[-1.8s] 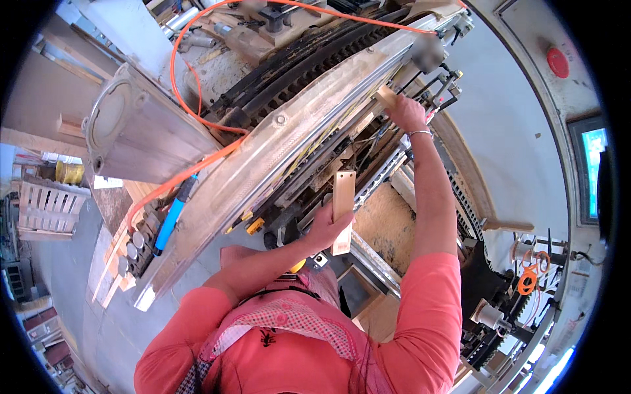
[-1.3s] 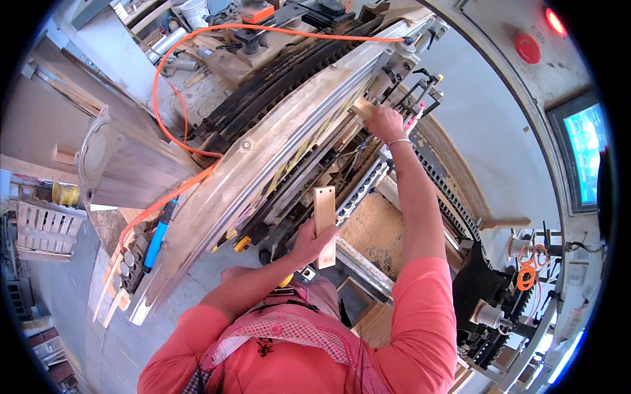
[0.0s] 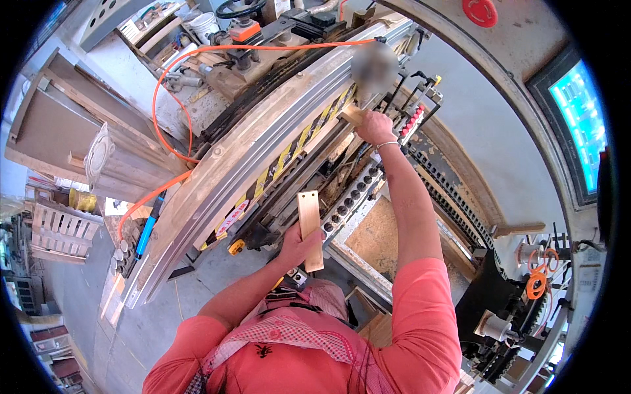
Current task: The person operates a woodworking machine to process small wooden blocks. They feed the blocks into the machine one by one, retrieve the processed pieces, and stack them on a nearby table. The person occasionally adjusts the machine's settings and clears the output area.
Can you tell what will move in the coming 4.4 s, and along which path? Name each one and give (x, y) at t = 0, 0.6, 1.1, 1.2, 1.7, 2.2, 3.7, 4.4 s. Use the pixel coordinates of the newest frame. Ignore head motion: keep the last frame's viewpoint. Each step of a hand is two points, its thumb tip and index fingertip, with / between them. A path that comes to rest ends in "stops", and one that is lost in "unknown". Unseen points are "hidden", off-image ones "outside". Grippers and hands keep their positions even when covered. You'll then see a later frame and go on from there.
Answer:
small rectangular wooden block: (311, 230) (311, 230) (311, 230) (311, 231) (309, 231) (311, 232) (164, 264) (166, 218)
small rectangular wooden block: (359, 118) (355, 122) (354, 122) (353, 121) (353, 120) (353, 120) (356, 143) (356, 143)
left hand: (319, 231)/(320, 225) (319, 231)/(319, 223) (319, 232)/(320, 223) (318, 232)/(320, 223) (319, 232)/(320, 225) (319, 234)/(320, 227) (165, 265)/(168, 262) (163, 223)/(166, 223)
right hand: (358, 128)/(368, 120) (359, 134)/(368, 129) (356, 134)/(364, 128) (355, 133)/(363, 127) (357, 132)/(364, 127) (359, 131)/(363, 128) (369, 188)/(379, 177) (371, 294)/(375, 286)

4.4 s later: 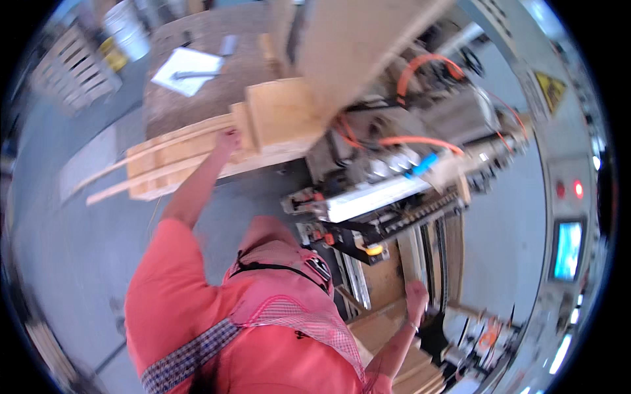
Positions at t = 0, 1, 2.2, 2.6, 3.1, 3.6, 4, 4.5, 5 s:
small rectangular wooden block: (463, 189) (463, 189) (462, 172) (464, 194) (416, 222) (409, 230) stops
small rectangular wooden block: hidden (411, 365) (449, 171) (459, 193) (456, 185) (449, 170) stops
left hand: (234, 130)/(238, 133) (218, 163)/(219, 153) (396, 231)/(400, 229) (411, 229)/(414, 217) (408, 228)/(410, 220) (401, 237)/(402, 229) stops
right hand: (407, 287)/(411, 283) (409, 361)/(405, 374) (450, 182)/(457, 182) (454, 211)/(460, 207) (453, 203)/(458, 199) (446, 183)/(452, 181) (448, 178)/(454, 180) stops

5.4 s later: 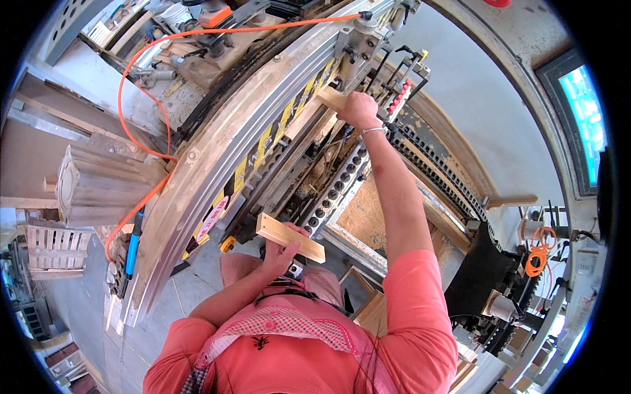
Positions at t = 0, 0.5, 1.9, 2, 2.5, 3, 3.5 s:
small rectangular wooden block: (291, 238) (291, 240) (290, 241) (290, 241) (292, 241) (298, 234) (305, 234)
small rectangular wooden block: (337, 102) (336, 102) (333, 101) (333, 101) (337, 101) (348, 104) (352, 105)
left hand: (298, 244)/(295, 229) (299, 246)/(297, 231) (298, 247)/(297, 232) (298, 247)/(297, 232) (300, 247)/(298, 232) (309, 237)/(308, 235) (315, 238)/(312, 233)

